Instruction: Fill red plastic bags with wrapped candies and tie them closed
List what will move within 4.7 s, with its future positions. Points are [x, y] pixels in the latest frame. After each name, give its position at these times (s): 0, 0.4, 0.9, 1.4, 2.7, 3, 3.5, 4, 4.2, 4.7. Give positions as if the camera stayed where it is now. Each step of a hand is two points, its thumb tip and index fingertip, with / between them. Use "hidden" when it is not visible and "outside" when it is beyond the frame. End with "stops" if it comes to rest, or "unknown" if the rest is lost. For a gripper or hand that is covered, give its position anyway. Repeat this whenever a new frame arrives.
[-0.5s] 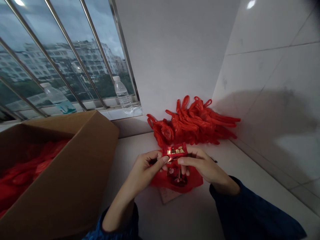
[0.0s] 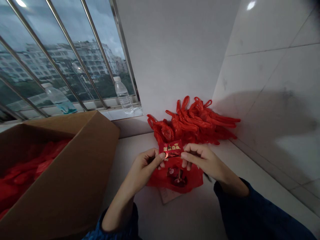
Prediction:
red wrapped candy with gold lettering: [171, 149] [172, 152] [174, 158] [174, 157] [173, 158] [172, 158] [174, 154] [170, 148] [170, 149] [166, 146]
left hand: [165, 154]/[163, 167] [163, 157]/[160, 169] [164, 154]/[163, 159] [163, 154]/[160, 161] [167, 153]/[168, 158] [163, 153]/[162, 158] [167, 157]/[165, 164] [162, 151]/[159, 162] [162, 151]/[158, 163] [159, 149]/[155, 162]
right hand: [182, 155]/[184, 161] [182, 158]/[187, 165] [182, 150]/[183, 155] [184, 149]/[185, 155] [182, 150]/[183, 156] [182, 150]/[183, 156] [183, 146]/[185, 152] [181, 150]/[183, 158] [181, 150]/[184, 159] [184, 148]/[183, 157]

